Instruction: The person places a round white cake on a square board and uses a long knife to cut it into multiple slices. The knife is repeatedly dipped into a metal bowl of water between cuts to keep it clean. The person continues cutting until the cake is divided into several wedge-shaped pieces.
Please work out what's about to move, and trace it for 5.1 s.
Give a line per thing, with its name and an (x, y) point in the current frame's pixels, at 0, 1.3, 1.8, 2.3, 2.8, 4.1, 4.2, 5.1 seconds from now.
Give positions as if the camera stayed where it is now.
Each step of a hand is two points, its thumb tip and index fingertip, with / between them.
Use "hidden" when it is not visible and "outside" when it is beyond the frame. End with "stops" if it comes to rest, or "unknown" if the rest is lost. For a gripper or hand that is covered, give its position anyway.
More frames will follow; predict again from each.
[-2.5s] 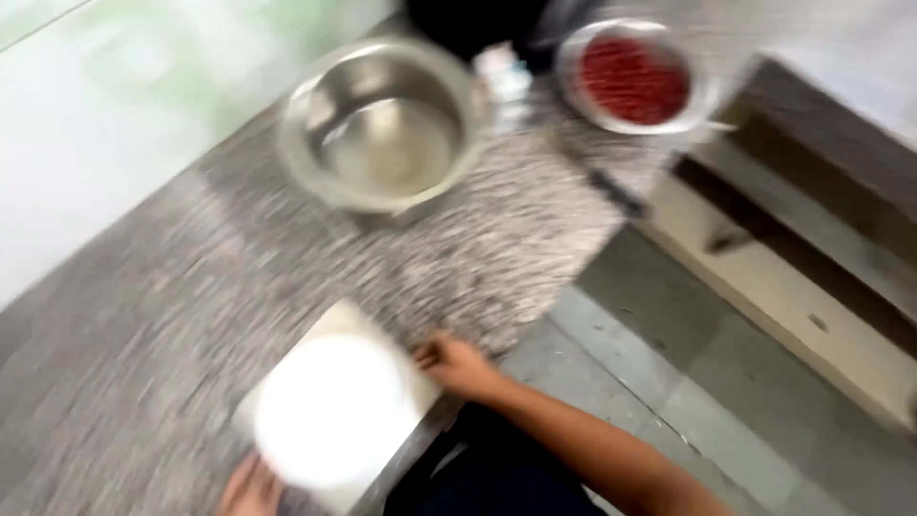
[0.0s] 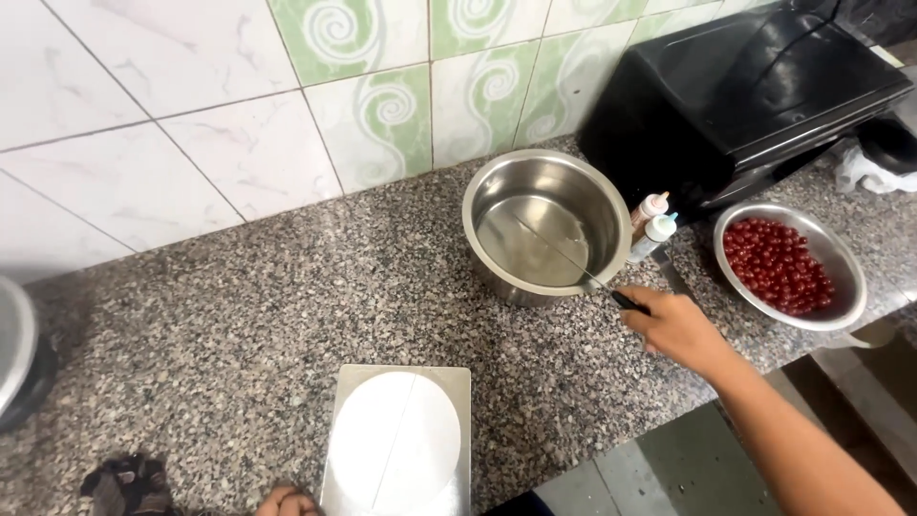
long black-handled knife: (580, 268) (463, 318) (479, 468) (427, 458) (430, 459) (429, 468) (430, 469) (434, 487)
left hand: (300, 494)/(297, 504) (306, 510)/(311, 500) (292, 490)/(301, 480) (340, 341)/(344, 332) (352, 350)/(352, 347) (355, 361)/(355, 355) (356, 362)/(355, 356) (362, 369)/(361, 364)
right hand: (623, 317)/(614, 295) (513, 374)/(512, 358) (484, 487)/(473, 463) outside/(449, 515) (458, 514)/outside outside outside outside

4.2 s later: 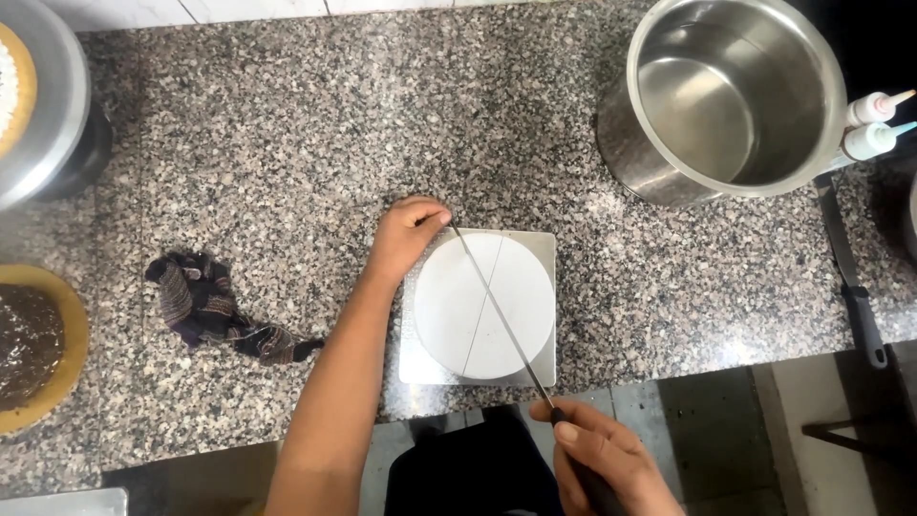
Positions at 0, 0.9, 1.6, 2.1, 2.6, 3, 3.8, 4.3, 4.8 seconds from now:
long black-handled knife: (523, 350) (520, 367) (520, 377) (518, 377) (514, 378) (513, 380) (511, 379) (522, 400) (524, 409)
left hand: (446, 219)/(446, 213) (450, 229)/(449, 223) (451, 232)/(450, 226) (452, 234)/(450, 227) (453, 232)/(451, 225) (451, 233)/(452, 227) (394, 251)/(394, 244) (391, 372)/(391, 364) (407, 386)/(403, 367)
right hand: (564, 417)/(540, 416) (560, 437)/(538, 435) (559, 453)/(535, 446) (556, 455)/(534, 447) (552, 455)/(534, 447) (549, 457)/(524, 445) (547, 446)/(523, 440) (548, 448)/(526, 431) (539, 446)/(520, 436)

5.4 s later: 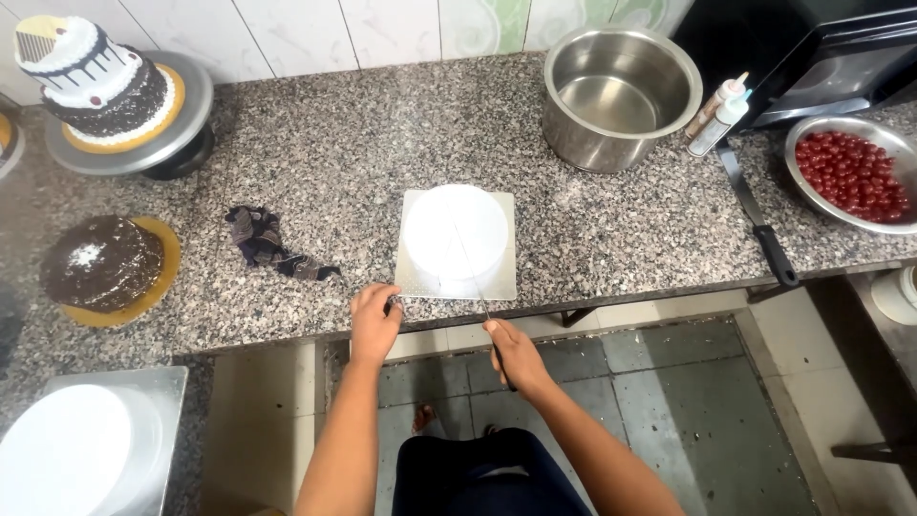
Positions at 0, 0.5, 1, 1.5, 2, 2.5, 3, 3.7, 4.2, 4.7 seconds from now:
long black-handled knife: (480, 295) (480, 300) (479, 300) (477, 297) (475, 293) (513, 387) (495, 424) (353, 256) (294, 247) (449, 294)
dark striped cloth: (268, 244) (268, 244) (268, 244) (268, 244) (268, 244) (268, 244) (256, 228) (283, 268) (308, 258) (247, 205)
left hand: (398, 308)/(398, 291) (398, 307)/(398, 290) (399, 308)/(398, 290) (399, 309)/(399, 291) (398, 309)/(400, 292) (380, 292)/(380, 278) (322, 275)/(285, 231) (298, 280)/(292, 272) (320, 261)/(324, 257) (266, 224)/(216, 206)
right hand: (493, 325)/(481, 330) (493, 327)/(481, 330) (492, 330)/(480, 333) (491, 330)/(481, 332) (489, 324)/(478, 328) (537, 436)/(526, 432) (530, 476)/(525, 456) (373, 328)/(391, 309) (337, 327)/(345, 299) (467, 391)/(477, 351)

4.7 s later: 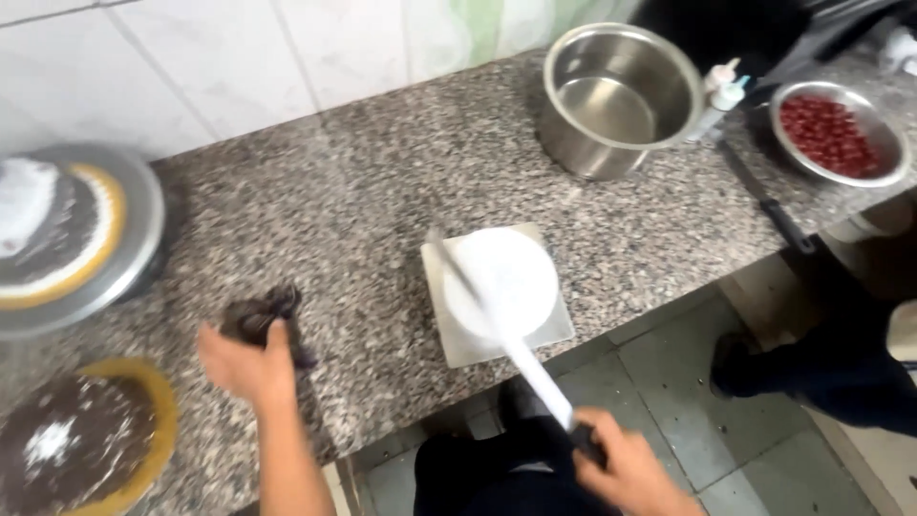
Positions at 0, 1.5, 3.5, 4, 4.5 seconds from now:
long black-handled knife: (520, 355) (641, 133) (676, 117) (673, 110) (655, 102)
left hand: (279, 328)/(215, 327) (362, 355)/(364, 350) unknown
right hand: (581, 459)/(575, 412) (677, 210)/(677, 178) (710, 149)/(689, 128) (703, 159)/(694, 147) (690, 164)/(684, 147)

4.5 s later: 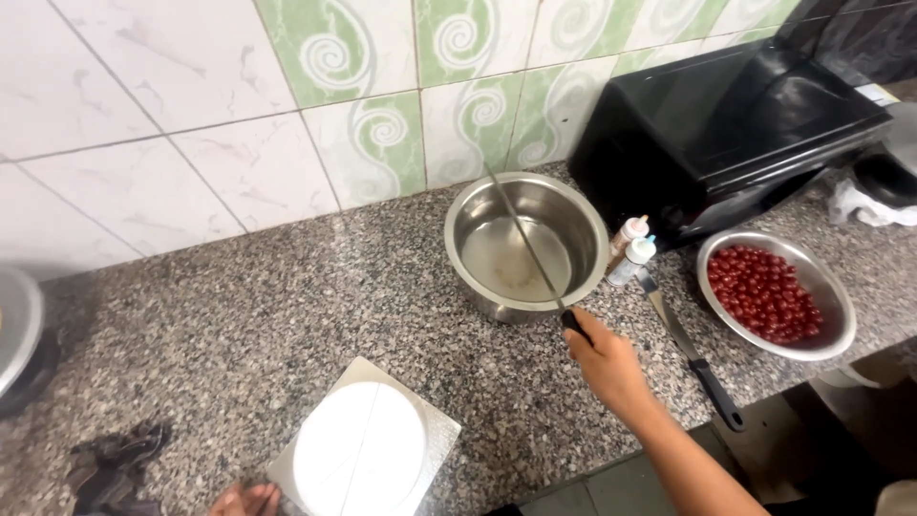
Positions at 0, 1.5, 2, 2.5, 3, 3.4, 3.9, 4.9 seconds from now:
long black-handled knife: (539, 264) (400, 480) (385, 484) (383, 483) (383, 482) (381, 483) (380, 487) (384, 501)
left hand: (229, 488)/(238, 481) (299, 364)/(304, 348) (332, 360)/(339, 352) (334, 361)/(339, 355) (333, 362)/(338, 357) (335, 363)/(339, 359) (337, 368)/(340, 362) (346, 377)/(345, 372)
right hand: (570, 334)/(570, 312) outside outside outside outside outside outside outside

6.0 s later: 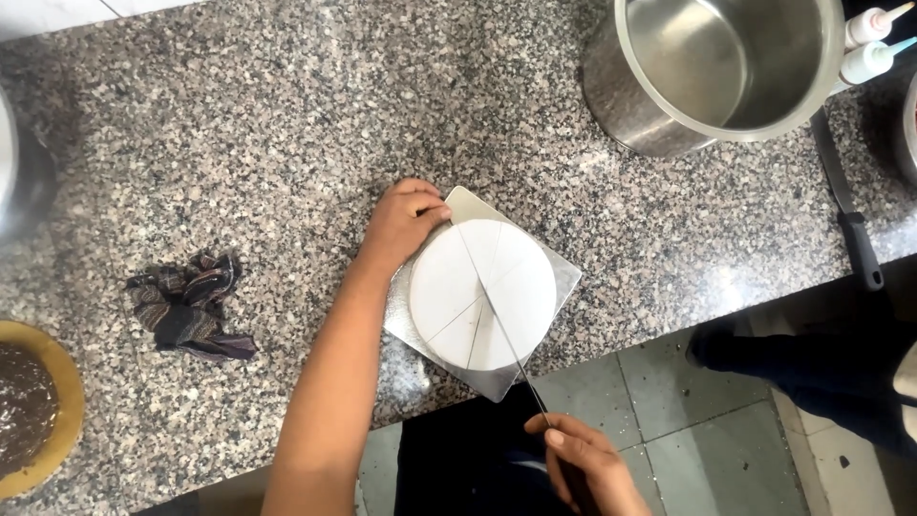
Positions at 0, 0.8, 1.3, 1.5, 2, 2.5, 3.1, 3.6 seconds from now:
long black-handled knife: (517, 358) (516, 359) (515, 362) (513, 361) (522, 368) (531, 385) (526, 380) (521, 377)
left hand: (448, 212)/(445, 205) (447, 213)/(443, 207) (447, 213)/(443, 207) (448, 213)/(443, 207) (330, 275)/(343, 273) (485, 443)/(481, 415) (497, 434)/(495, 395) (495, 431)/(495, 396)
right hand: (554, 428)/(531, 428) (552, 428)/(531, 427) (545, 424)/(523, 424) (544, 423)/(521, 420) (553, 424)/(529, 419) (554, 420)/(543, 449) (547, 414)/(538, 445) (543, 413)/(533, 440)

